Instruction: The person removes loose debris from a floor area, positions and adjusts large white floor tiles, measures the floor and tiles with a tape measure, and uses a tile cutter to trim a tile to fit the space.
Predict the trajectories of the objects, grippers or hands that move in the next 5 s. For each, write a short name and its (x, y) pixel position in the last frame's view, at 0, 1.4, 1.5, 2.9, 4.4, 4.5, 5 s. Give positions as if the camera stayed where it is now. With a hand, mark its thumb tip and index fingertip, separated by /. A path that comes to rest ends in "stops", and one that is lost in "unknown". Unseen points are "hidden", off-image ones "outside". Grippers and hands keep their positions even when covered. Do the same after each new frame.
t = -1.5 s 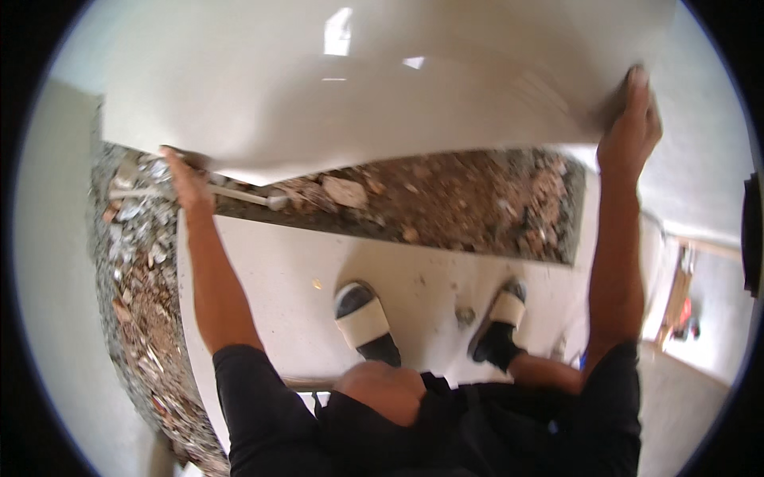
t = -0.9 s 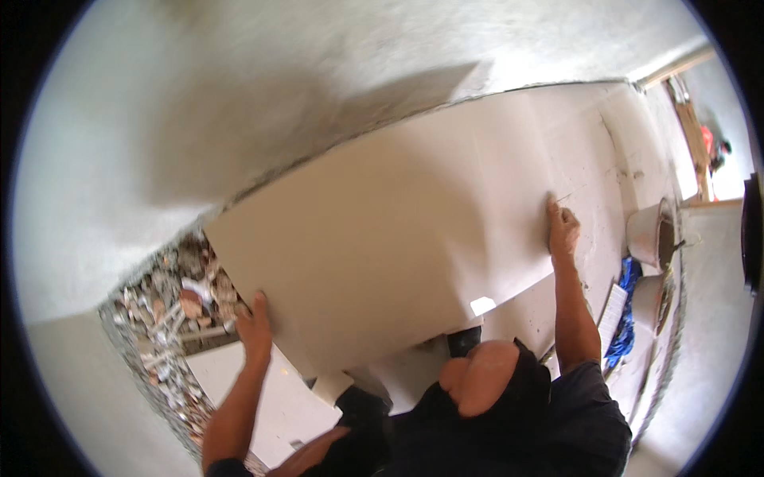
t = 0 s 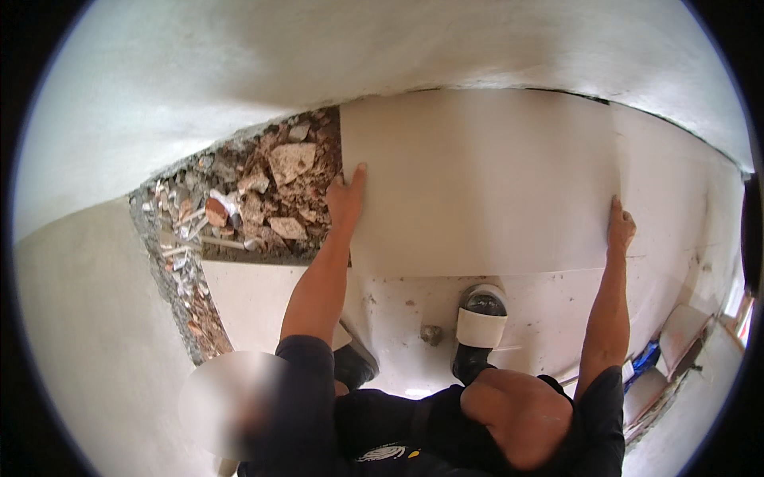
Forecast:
left hand: (363, 168)/(347, 179) (360, 215)/(337, 217) (360, 214)/(339, 217) (361, 231)/(352, 234) (347, 206)/(334, 209) (353, 207)/(343, 214) (362, 192)/(342, 196)
right hand: (615, 196)/(613, 216) (613, 209)/(616, 211) (614, 212)/(617, 215) (617, 222)/(620, 224) (619, 208)/(620, 214) (621, 203)/(621, 211) (624, 191)/(624, 206)

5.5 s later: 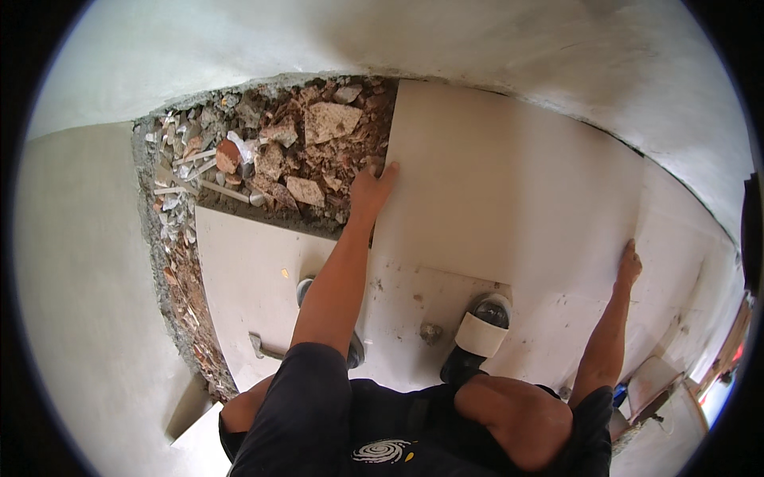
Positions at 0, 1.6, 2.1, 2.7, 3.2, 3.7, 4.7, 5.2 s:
large glossy white floor tile: (513, 188) (199, 69) (164, 91) (143, 106) (155, 84) (132, 75) (185, 92) (184, 96)
right hand: (632, 239)/(625, 253) (418, 176)/(417, 172) (492, 236)/(488, 233) (544, 318)/(539, 316) (530, 302)/(528, 302) (532, 299)/(529, 300) (557, 247)/(556, 245) (577, 377)/(583, 371)

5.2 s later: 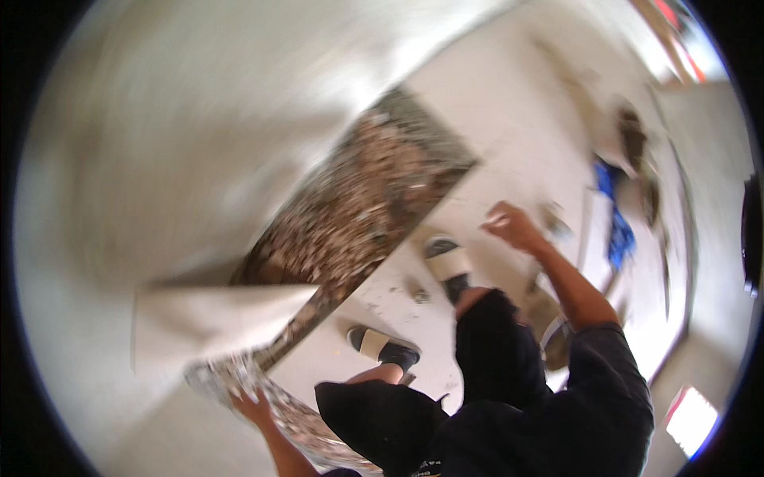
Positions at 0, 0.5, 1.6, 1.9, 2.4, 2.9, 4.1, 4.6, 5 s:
left hand: (257, 390)/(235, 387) (286, 451)/(271, 444) outside outside (632, 24)/(635, 32) outside unknown
right hand: (487, 228)/(494, 219) (592, 391)/(590, 395) (703, 258)/(695, 268) (693, 248)/(687, 260) (689, 45)/(687, 43) (691, 57)/(689, 58) unknown

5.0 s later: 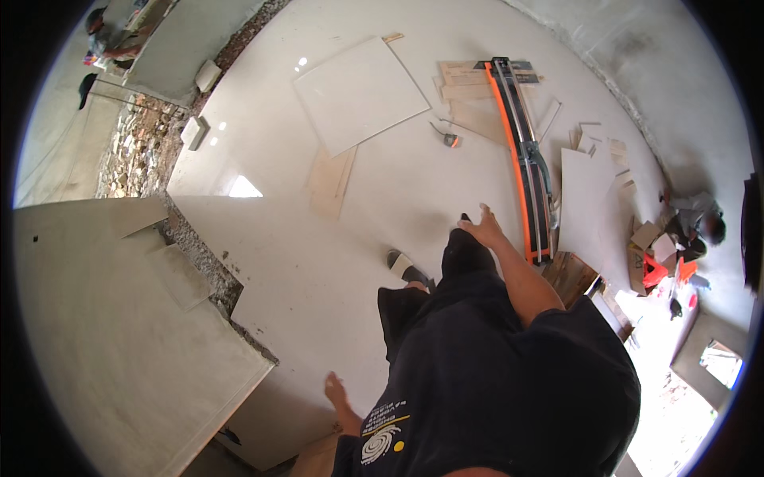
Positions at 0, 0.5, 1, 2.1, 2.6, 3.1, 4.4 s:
black and orange tape measure: (451, 141) (451, 141) (461, 163) (320, 377) outside outside outside
left hand: (334, 375)/(335, 376) (431, 399)/(430, 407) (480, 380)/(472, 384) (516, 404)/(519, 395) (522, 387)/(525, 376) outside outside
right hand: (459, 222)/(485, 202) (450, 158)/(469, 146) (466, 175)/(470, 157) (336, 385)/(308, 374) outside outside outside

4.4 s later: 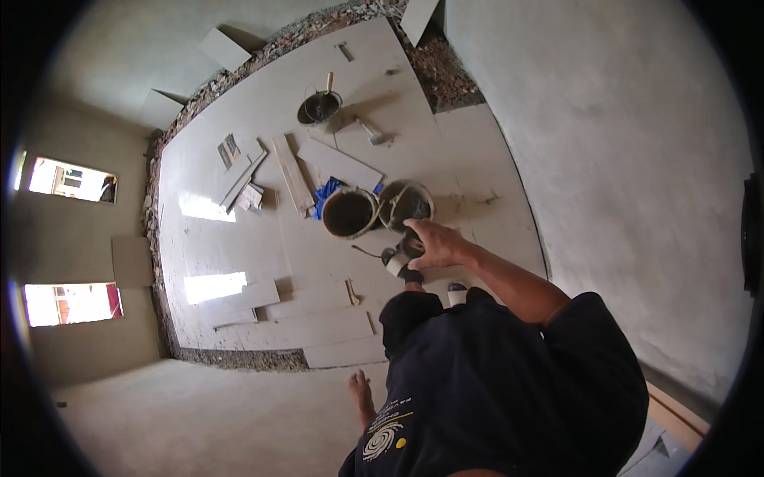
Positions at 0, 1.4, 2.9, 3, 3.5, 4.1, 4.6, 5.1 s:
black and orange tape measure: (409, 247) (362, 38) (387, 67) stops
left hand: (359, 369)/(360, 372) (367, 39)/(368, 47) (394, 66)/(391, 70) stops
right hand: (418, 266)/(414, 223) (360, 42)/(370, 35) (451, 58)/(451, 62) stops

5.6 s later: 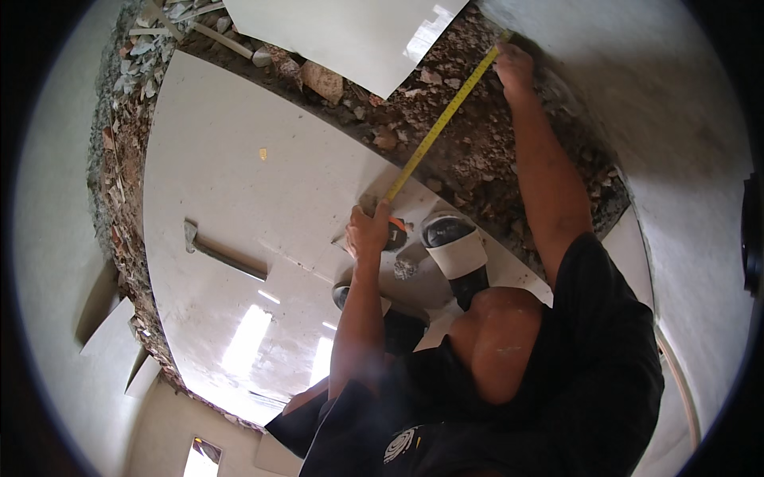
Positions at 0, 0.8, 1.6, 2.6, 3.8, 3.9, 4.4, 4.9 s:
black and orange tape measure: (390, 234) (389, 234) (390, 234) (93, 240) hidden hidden hidden hidden
left hand: (386, 202)/(366, 213) (386, 202)/(365, 213) (386, 202)/(366, 214) (129, 186)/(139, 166) unknown
right hand: (496, 41)/(495, 46) (494, 43)/(493, 46) (497, 42)/(494, 50) outside unknown

